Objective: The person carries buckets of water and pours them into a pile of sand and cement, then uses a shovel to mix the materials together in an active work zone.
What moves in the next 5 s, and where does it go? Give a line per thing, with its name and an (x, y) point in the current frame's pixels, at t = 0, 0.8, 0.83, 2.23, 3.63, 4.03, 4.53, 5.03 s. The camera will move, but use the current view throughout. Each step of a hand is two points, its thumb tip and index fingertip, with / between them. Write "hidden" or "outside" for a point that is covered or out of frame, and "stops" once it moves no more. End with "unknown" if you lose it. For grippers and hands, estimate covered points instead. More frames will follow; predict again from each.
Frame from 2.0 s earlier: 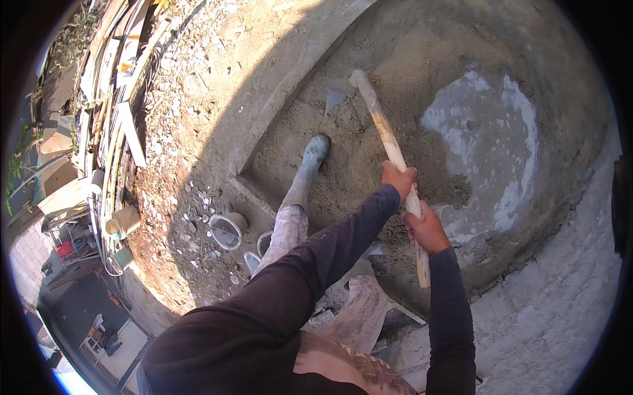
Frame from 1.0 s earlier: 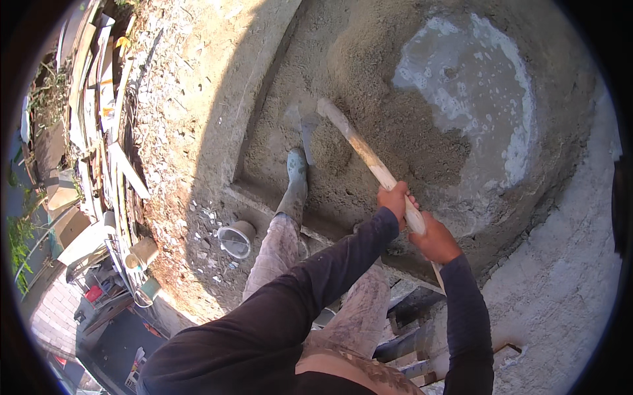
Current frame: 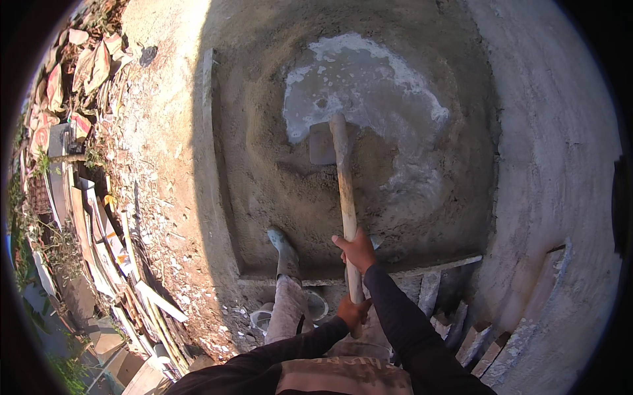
wooden-handled hoe: (345, 188) (391, 160) (395, 157) (298, 233) (312, 209) (256, 231) (244, 237) (266, 264)
left hand: (370, 301)/(363, 301) (402, 284)/(400, 283) (396, 279)/(392, 279) (250, 301)/(248, 294) (254, 282)/(253, 276) (212, 287)/(211, 283) (183, 275)/(182, 269) (203, 303)/(202, 291)
right hand: (338, 237)/(346, 235) (385, 201)/(391, 198) (382, 196)/(388, 193) (284, 235)/(285, 238) (282, 218)/(295, 216) (247, 229)/(253, 231) (218, 239)/(220, 241) (243, 266)/(245, 269)

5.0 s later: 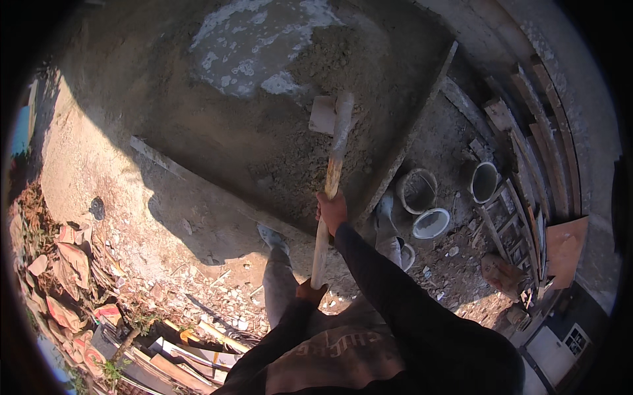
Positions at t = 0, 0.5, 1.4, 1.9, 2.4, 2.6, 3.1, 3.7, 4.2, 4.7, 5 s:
wooden-handled hoe: (333, 176) (299, 96) (333, 166) (328, 145) (293, 173) (303, 182) (294, 159) (247, 193) (325, 218) (328, 204) (370, 176)
left hand: (329, 288)/(317, 281) (348, 197)/(343, 200) (372, 247)/(366, 246) (342, 239)/(336, 237) (315, 256)/(307, 254) (324, 263)/(317, 262) (333, 238)/(330, 241) (327, 253)/(326, 252) (377, 290)/(374, 292) (349, 289)/(340, 289) (356, 272)/(350, 267)
right hand: (319, 193)/(323, 195) (298, 120)/(304, 115) (330, 180)/(335, 181) (311, 164)/(316, 162) (285, 185)/(288, 186) (293, 196)/(297, 197) (295, 171)/(301, 166) (257, 208)/(263, 199) (321, 228)/(327, 225) (325, 216)/(328, 218) (355, 190)/(358, 192)

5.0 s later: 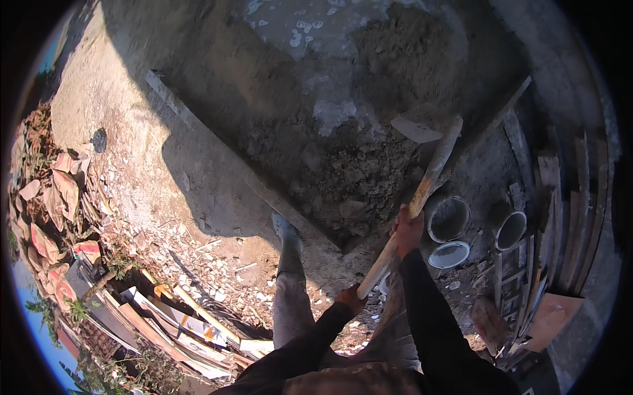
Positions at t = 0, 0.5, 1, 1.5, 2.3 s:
wooden-handled hoe: (421, 195) (364, 213) (375, 95) (363, 208) (371, 217)
left hand: (366, 295)/(360, 286) (315, 313)/(307, 302) (387, 215)/(382, 220) (356, 306)/(349, 302) (372, 321)/(362, 317)
right hand: (402, 206)/(404, 209) (347, 221)/(351, 224) (359, 116)/(374, 113) (346, 221)/(354, 217) (359, 236)/(364, 234)

